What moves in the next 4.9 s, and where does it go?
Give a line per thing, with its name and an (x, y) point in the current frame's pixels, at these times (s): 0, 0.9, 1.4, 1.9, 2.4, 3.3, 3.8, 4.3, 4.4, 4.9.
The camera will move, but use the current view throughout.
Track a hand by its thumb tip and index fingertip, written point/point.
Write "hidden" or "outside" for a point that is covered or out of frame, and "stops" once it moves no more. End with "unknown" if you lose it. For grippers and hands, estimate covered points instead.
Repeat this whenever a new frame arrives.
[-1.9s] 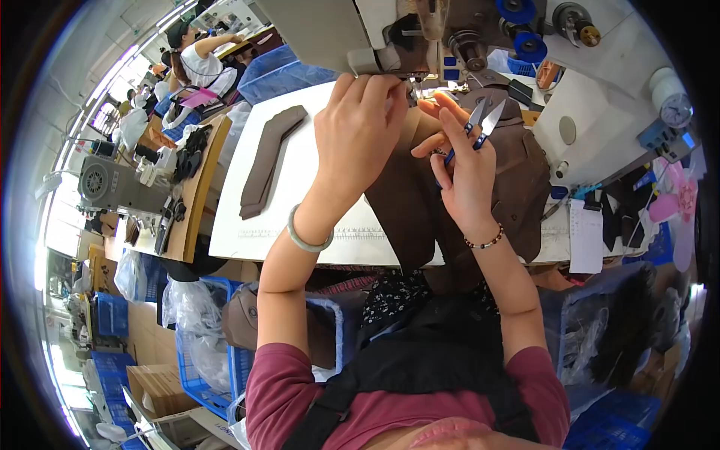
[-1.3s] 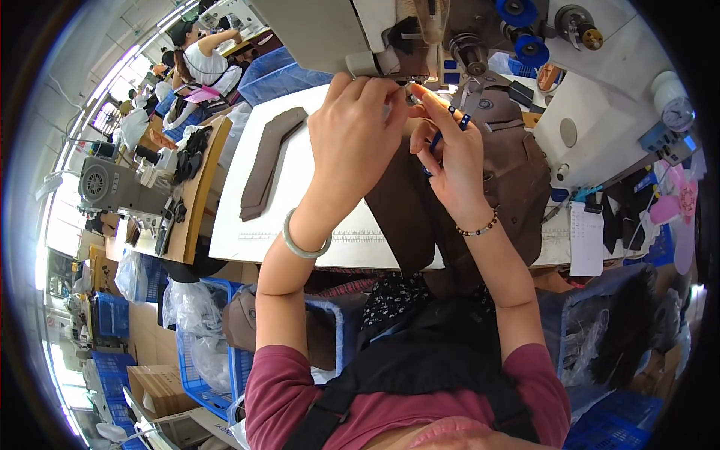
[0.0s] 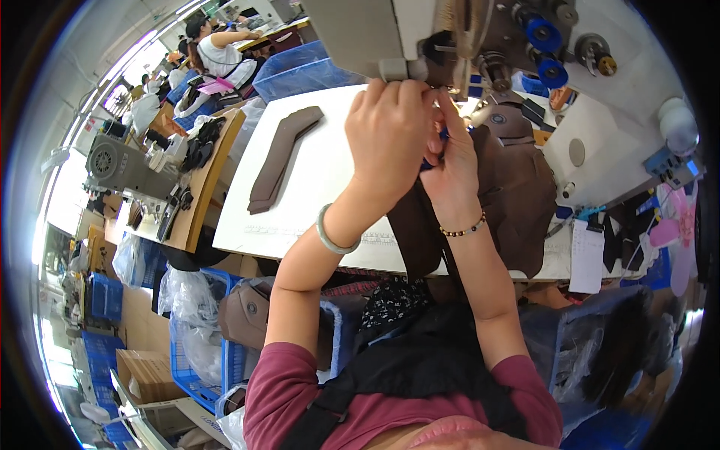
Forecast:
blue-handled thread snips: (441, 137) (548, 233) (504, 197) (517, 185) (535, 168) (526, 165) (528, 166) (528, 167) (528, 167) (494, 132)
thin brown sewing thread: hidden (489, 221) (458, 179) (472, 169) (437, 113) hidden hidden hidden hidden hidden
left hand: (426, 95)/(418, 92) (457, 244)/(465, 223) (447, 192)/(446, 163) (461, 180)/(460, 175) (434, 117)/(432, 112) (416, 109)/(420, 98) (417, 110)/(421, 97) stops
right hand: (444, 97)/(435, 113) (513, 215)/(517, 216) (465, 189)/(470, 187) (478, 175)/(480, 172) (509, 149)/(501, 141) (500, 147)/(492, 142) (502, 149)/(494, 143) (502, 150)/(495, 143) (503, 150)/(495, 143) (484, 130)/(484, 109)

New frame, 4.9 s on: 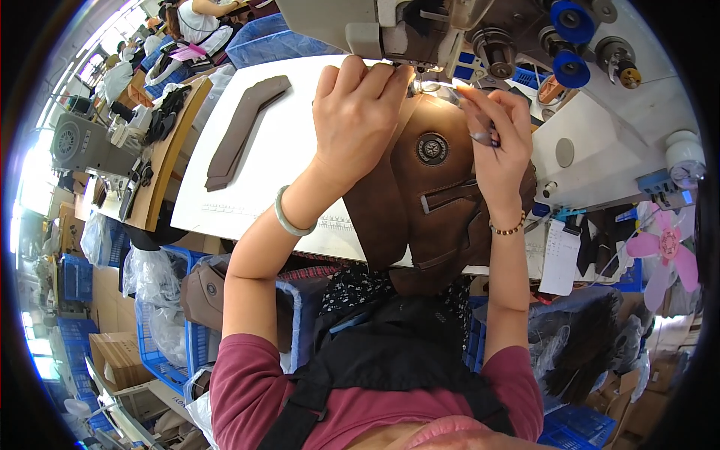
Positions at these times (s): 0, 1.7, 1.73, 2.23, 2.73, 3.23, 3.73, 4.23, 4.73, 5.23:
blue-handled thread snips: (478, 119) (480, 97) (480, 97) (472, 108) (473, 108) (472, 108) (465, 110) (464, 107) (457, 107) (459, 116)
thin brown sewing thread: hidden hidden hidden (417, 87) (396, 141) (397, 140) (397, 143) hidden hidden hidden
left hand: (394, 90)/(402, 69) (407, 82)/(409, 68) (407, 82)/(408, 67) (403, 89)/(409, 67) (404, 80)/(409, 66) (404, 78)/(409, 66) (403, 87)/(409, 67) stops
right hand: (467, 115)/(470, 93) (451, 91)/(454, 71) (450, 92)/(453, 71) (450, 99)/(451, 75) (451, 99)/(453, 77) (446, 98)/(453, 77) (449, 105)/(454, 83) (448, 108)/(444, 77) (440, 106)/(441, 79) (456, 111)/(452, 87)

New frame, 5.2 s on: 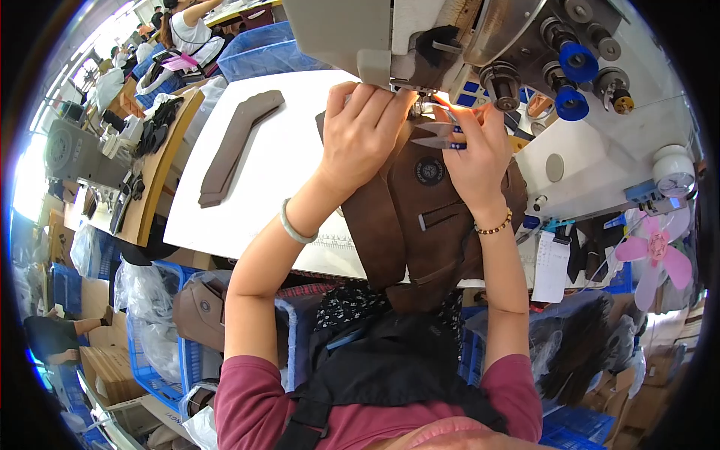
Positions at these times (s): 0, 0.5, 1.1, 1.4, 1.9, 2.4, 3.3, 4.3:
blue-handled thread snips: (454, 137) (447, 128) (448, 129) (443, 132) (443, 131) (438, 131) (440, 131) (532, 241)
left hand: (401, 106)/(408, 90) (394, 119)/(405, 95) (396, 115)/(405, 94) (398, 115)/(405, 95) (402, 120)/(406, 95) (398, 118)/(402, 98) (398, 119)/(403, 96) (456, 239)/(456, 228)
right hand: (451, 132)/(449, 109) (440, 129)/(435, 108) (443, 129)/(445, 114) (437, 132)/(435, 113) (438, 131)/(436, 115) (435, 133)/(430, 113) (431, 128)/(437, 114) (531, 228)/(531, 229)

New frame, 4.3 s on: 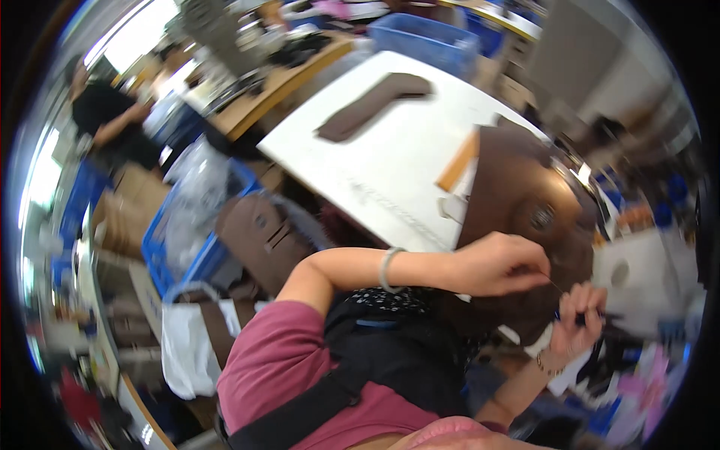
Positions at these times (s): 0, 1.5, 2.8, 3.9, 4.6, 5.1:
blue-handled thread snips: (585, 318) (541, 284) (573, 279) (601, 200) (587, 235) (572, 264)
thin brown sewing thread: (557, 287) (539, 268) hidden hidden hidden hidden
left hand: (537, 283)/(541, 275) (530, 264)/(533, 257) (516, 167)/(519, 164) (506, 222)/(511, 220) (514, 248)/(510, 244) (535, 241)/(536, 239)
right hand: (590, 307)/(588, 309) (555, 272)/(533, 281) (552, 257)/(553, 252) (614, 184)/(603, 196) (559, 242)/(551, 230) (555, 246)/(557, 237)

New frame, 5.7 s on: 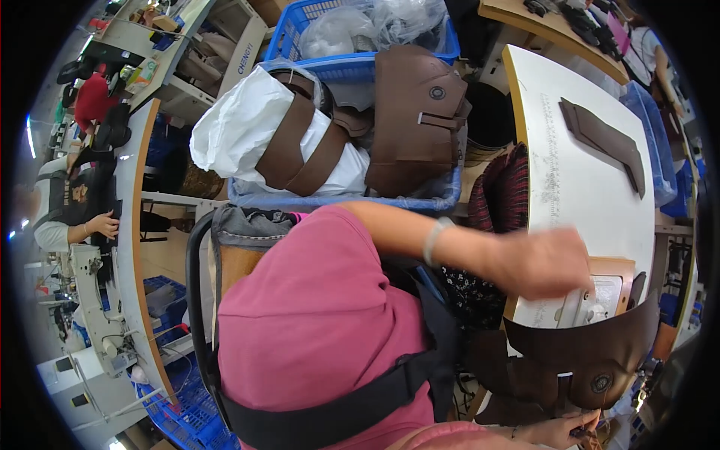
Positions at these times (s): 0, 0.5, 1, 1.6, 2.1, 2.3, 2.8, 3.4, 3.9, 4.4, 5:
curved brown leather pieces: (287, 137) (301, 117) (291, 67) (401, 19) (351, 45) (311, 58) (279, 106) (302, 130) (302, 134) (316, 39) outside
left hand: (571, 282)/(585, 287) (308, 124)/(292, 118) (310, 29)/(304, 26) outside (348, 4)/outside (316, 19)/(315, 15) (308, 75)/(298, 64) (316, 110)/(308, 101) (309, 116)/(299, 105) (306, 0)/(312, 2) outside
right hand: (593, 414)/(596, 425) (575, 432)/(570, 432) (569, 432)/(567, 429) (563, 440)/(559, 436) (553, 444)/(555, 439) (561, 436)/(560, 432) (578, 428)/(582, 431) (554, 443)/(552, 440) (566, 427)/(561, 426) (566, 429)/(561, 428) (573, 427)/(565, 427)

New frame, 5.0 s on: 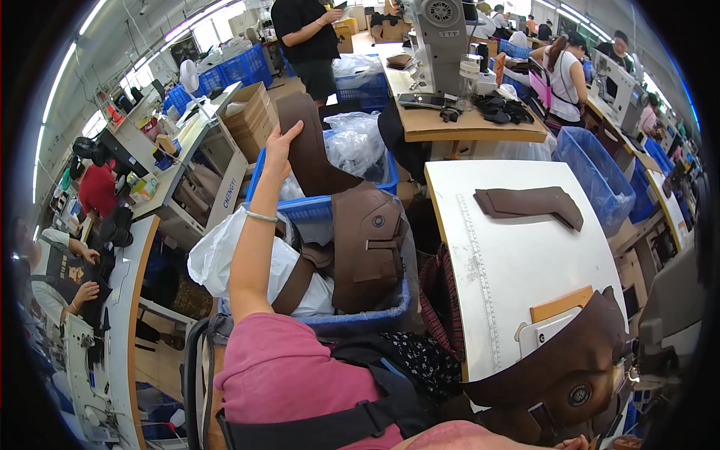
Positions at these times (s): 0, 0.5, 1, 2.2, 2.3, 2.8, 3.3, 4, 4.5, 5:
curved brown leather pieces: (309, 152) (321, 153) (369, 128) (363, 125) (363, 125) (363, 134) (281, 200) (272, 192) (290, 170) (288, 149)
left hand: (300, 123)/(300, 117) (303, 119)/(302, 115) (340, 99)/(345, 99) (347, 97)/(358, 92) (347, 97)/(358, 92) (344, 96)/(353, 98) (294, 163)/(287, 160) (266, 165)/(264, 160) (276, 142)/(273, 140) (268, 120)/(264, 118)

